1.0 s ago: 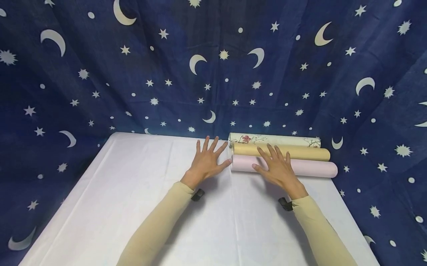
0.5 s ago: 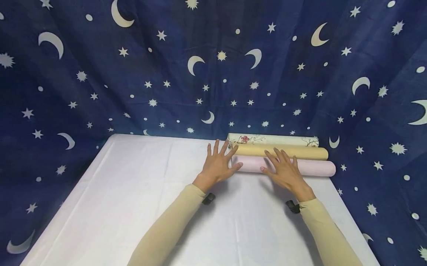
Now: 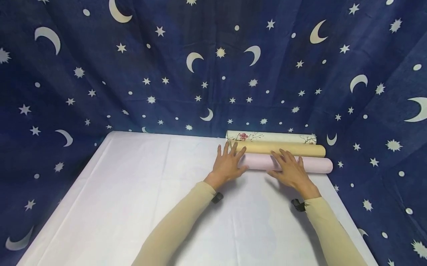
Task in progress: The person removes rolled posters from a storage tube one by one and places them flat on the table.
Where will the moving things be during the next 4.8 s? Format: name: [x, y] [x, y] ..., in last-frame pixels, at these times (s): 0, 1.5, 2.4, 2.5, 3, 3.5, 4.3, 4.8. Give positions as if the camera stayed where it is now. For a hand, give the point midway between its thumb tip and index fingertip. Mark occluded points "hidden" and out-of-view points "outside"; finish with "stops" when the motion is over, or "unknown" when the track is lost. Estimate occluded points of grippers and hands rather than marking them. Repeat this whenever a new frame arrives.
pink storage tube: [281, 163] [280, 164] [266, 166] [263, 167] [250, 172] [240, 176] stops
right hand: [272, 162] [285, 165] [267, 168] [265, 169] [252, 174] [243, 178] [232, 177] [211, 175]

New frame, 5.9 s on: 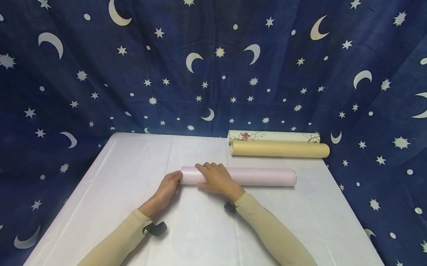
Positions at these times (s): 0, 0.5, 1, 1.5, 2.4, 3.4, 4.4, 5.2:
pink storage tube: [239, 177] [239, 177] [239, 177] [242, 176] [254, 177] [269, 178] [281, 179] [285, 180]
photo poster with white back: hidden hidden [178, 176] [178, 175] [182, 175] [188, 174] stops
left hand: [185, 174] [184, 174] [180, 175] [178, 174] [172, 173] [169, 172] [163, 170] [152, 168]
right hand: [198, 176] [200, 177] [199, 177] [202, 176] [214, 176] [229, 177] [240, 177] [245, 176]

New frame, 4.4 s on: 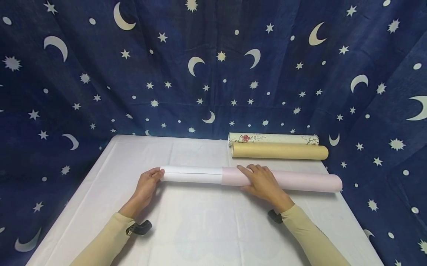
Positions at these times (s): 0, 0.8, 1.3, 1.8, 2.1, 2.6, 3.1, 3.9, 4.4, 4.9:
pink storage tube: [282, 180] [285, 181] [291, 181] [289, 176] [287, 171] [285, 164] stops
photo poster with white back: [192, 175] [190, 174] [178, 165] [178, 164] [179, 164] [182, 167] [201, 177] [218, 179] [222, 181] [224, 181]
left hand: [164, 171] [154, 169] [136, 167] [135, 165] [135, 166] [139, 166] [157, 167] [180, 159] [186, 159] [187, 158]
right hand: [241, 178] [246, 178] [252, 176] [252, 172] [251, 169] [251, 162] [258, 159] [234, 175] [234, 178] [239, 172]

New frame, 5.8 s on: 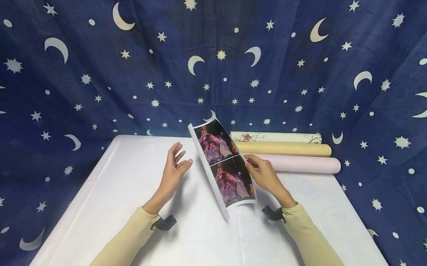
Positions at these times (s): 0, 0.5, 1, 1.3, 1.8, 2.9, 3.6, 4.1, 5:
photo poster with white back: [222, 163] [219, 151] [219, 150] [219, 152] [217, 159] [213, 164] [198, 168] [178, 165] [150, 162]
left hand: [186, 151] [203, 148] [198, 148] [193, 149] [192, 152] [185, 162] [172, 161] [155, 160] [130, 159]
right hand: [247, 161] [244, 153] [246, 153] [247, 154] [242, 161] [243, 164] [226, 167] [206, 163] [178, 162]

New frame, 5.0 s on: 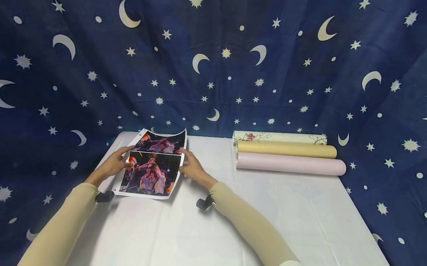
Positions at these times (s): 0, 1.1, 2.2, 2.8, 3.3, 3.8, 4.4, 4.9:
photo poster with white back: [153, 160] [140, 160] stops
left hand: [134, 156] [123, 153] [146, 145] [167, 150] [198, 149] [217, 147] [229, 145] [237, 146]
right hand: [181, 160] [172, 155] [197, 154] [233, 158] [262, 148] [277, 145] stops

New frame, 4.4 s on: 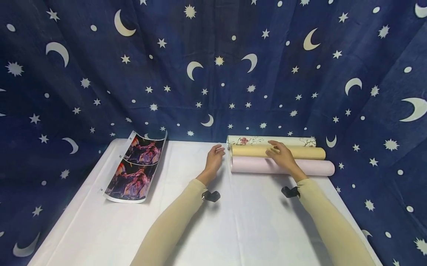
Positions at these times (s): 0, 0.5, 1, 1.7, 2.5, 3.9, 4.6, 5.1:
yellow storage tube: [278, 152] [278, 152] [279, 152] [281, 149] [283, 145] [275, 167] [263, 183] [258, 187]
left hand: [224, 149] [231, 150] [234, 149] [242, 139] [243, 141] [218, 166] [208, 182] [205, 185]
right hand: [270, 146] [267, 147] [266, 148] [269, 146] [272, 145] [256, 168] [244, 185] [240, 189]

